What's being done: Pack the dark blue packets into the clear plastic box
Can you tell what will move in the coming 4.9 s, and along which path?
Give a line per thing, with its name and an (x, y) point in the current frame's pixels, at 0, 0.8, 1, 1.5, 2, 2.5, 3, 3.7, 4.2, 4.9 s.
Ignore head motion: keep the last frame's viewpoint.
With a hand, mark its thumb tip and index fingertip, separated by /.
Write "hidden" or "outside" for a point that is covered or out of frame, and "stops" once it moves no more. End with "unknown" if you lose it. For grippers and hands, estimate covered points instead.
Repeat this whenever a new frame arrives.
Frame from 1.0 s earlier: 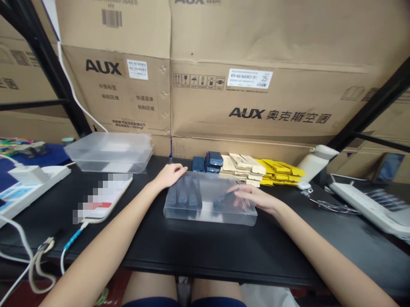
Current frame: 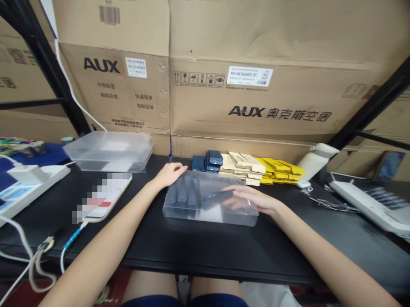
clear plastic box: (211, 199) (224, 214) (225, 215) (227, 213) (228, 214) (228, 213) (226, 211) (221, 211) (216, 201) (216, 203)
dark blue packet: (217, 200) (212, 206) (213, 207) (215, 204) (215, 205) (216, 205) (214, 205) (193, 188) stops
dark blue packet: (199, 159) (199, 159) (199, 159) (199, 159) (199, 159) (197, 161) (200, 155) (221, 179) (210, 174) (224, 183)
left hand: (188, 167)/(180, 176) (200, 173)/(192, 183) (200, 174)/(193, 183) (190, 173)/(191, 165) (191, 181)/(197, 171) (189, 173)/(195, 160) (188, 159)/(188, 159) (210, 171)/(205, 175) (200, 163)/(197, 170) (210, 183)/(200, 187)
right hand: (232, 193)/(222, 191) (219, 205)/(212, 189) (219, 212)/(211, 192) (216, 199)/(212, 192) (217, 199)/(212, 193) (217, 196)/(213, 191) (216, 199)/(210, 191) (216, 197)/(207, 196) (240, 182)/(236, 185) (228, 194)/(227, 177)

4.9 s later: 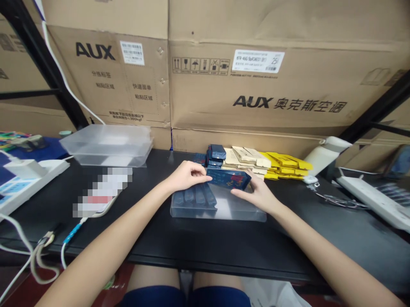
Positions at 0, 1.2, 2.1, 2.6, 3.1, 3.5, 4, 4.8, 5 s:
clear plastic box: (218, 199) (215, 194) (206, 190) (204, 183) (205, 183) (205, 188) (210, 193) (228, 210) (229, 211)
dark blue packet: (228, 178) (250, 168) (265, 162) (256, 175) (260, 171) (248, 185) (228, 194) (218, 199) (217, 201)
left hand: (213, 179)/(202, 183) (204, 174)/(199, 168) (197, 169)/(192, 163) (194, 166)/(189, 161) (194, 166)/(189, 161) (196, 169)/(191, 164) (200, 173)/(195, 167) (217, 180)/(212, 175) (218, 181)/(213, 176)
right hand: (231, 190)/(230, 172) (253, 167)/(261, 162) (273, 164)/(273, 153) (260, 180)/(252, 164) (268, 174)/(259, 162) (250, 194)/(242, 179) (240, 196)/(226, 186) (217, 188)/(215, 187) (217, 194)/(214, 186)

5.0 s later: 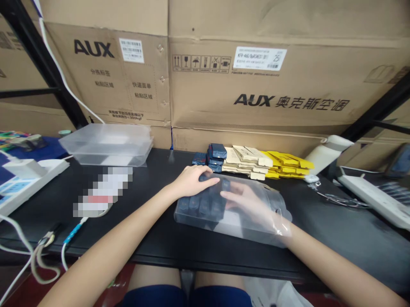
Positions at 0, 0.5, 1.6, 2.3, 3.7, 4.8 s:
clear plastic box: (231, 210) (230, 211) (229, 208) (229, 209) (221, 212) (220, 204)
dark blue packet: (218, 200) (217, 200) (219, 200) (218, 200) (200, 191) (200, 191)
dark blue packet: (199, 159) (199, 159) (199, 154) (190, 159) (227, 178) (225, 175)
left hand: (219, 180)/(214, 175) (218, 181)/(215, 177) (192, 175)/(198, 168) (193, 170)/(195, 163) (211, 180)/(215, 166) (213, 187)/(217, 162)
right hand: (219, 193)/(215, 185) (221, 196)/(219, 184) (221, 191)/(223, 193) (221, 191)/(220, 194) (239, 205)/(223, 197) (235, 183)/(235, 176)

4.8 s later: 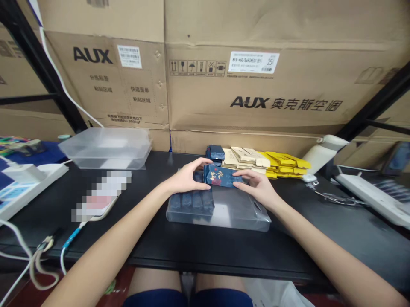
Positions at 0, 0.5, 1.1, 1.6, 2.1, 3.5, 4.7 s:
clear plastic box: (218, 206) (209, 195) (206, 189) (206, 190) (205, 191) (206, 197) (217, 210)
dark blue packet: (222, 177) (257, 173) (258, 177) (246, 182) (231, 191) (219, 198) (212, 206)
left hand: (211, 188)/(215, 163) (205, 182)/(203, 164) (202, 177)/(198, 164) (202, 177)/(197, 164) (202, 178)/(198, 165) (205, 183)/(202, 170) (215, 191)/(212, 177)
right hand: (233, 184)/(233, 177) (260, 162)/(262, 158) (257, 164)/(261, 166) (244, 173)/(251, 175) (242, 186)/(241, 181) (226, 189)/(227, 191) (223, 212)/(217, 196)

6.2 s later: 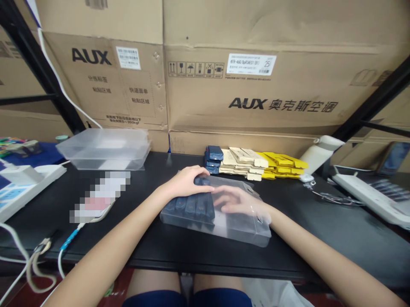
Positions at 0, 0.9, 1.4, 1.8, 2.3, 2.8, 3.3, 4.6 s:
clear plastic box: (216, 211) (216, 211) (216, 212) (216, 211) (216, 211) (216, 211) (216, 210) (223, 204)
dark blue packet: (210, 207) (210, 208) (210, 208) (211, 207) (211, 207) (211, 207) (211, 207) (219, 200)
left hand: (213, 191)/(210, 178) (213, 189)/(210, 178) (214, 189)/(210, 178) (214, 189)/(210, 179) (214, 188)/(210, 179) (213, 188)/(210, 179) (213, 188)/(210, 178) (223, 178)/(215, 173)
right hand: (221, 211)/(211, 194) (220, 209)/(211, 195) (220, 209)/(212, 195) (219, 208)/(211, 195) (219, 207)/(212, 196) (220, 208)/(212, 196) (221, 208)/(212, 195) (222, 194)/(216, 190)

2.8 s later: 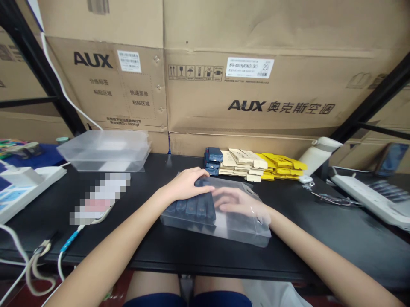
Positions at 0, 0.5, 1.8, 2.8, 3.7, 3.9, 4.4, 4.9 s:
clear plastic box: (216, 211) (216, 211) (223, 205) stops
dark blue packet: (211, 208) (211, 208) (219, 201) stops
left hand: (213, 189)/(210, 180) (213, 189)/(210, 179) (223, 179)/(215, 174) stops
right hand: (220, 209)/(212, 197) (221, 208)/(212, 196) (222, 195)/(216, 191) stops

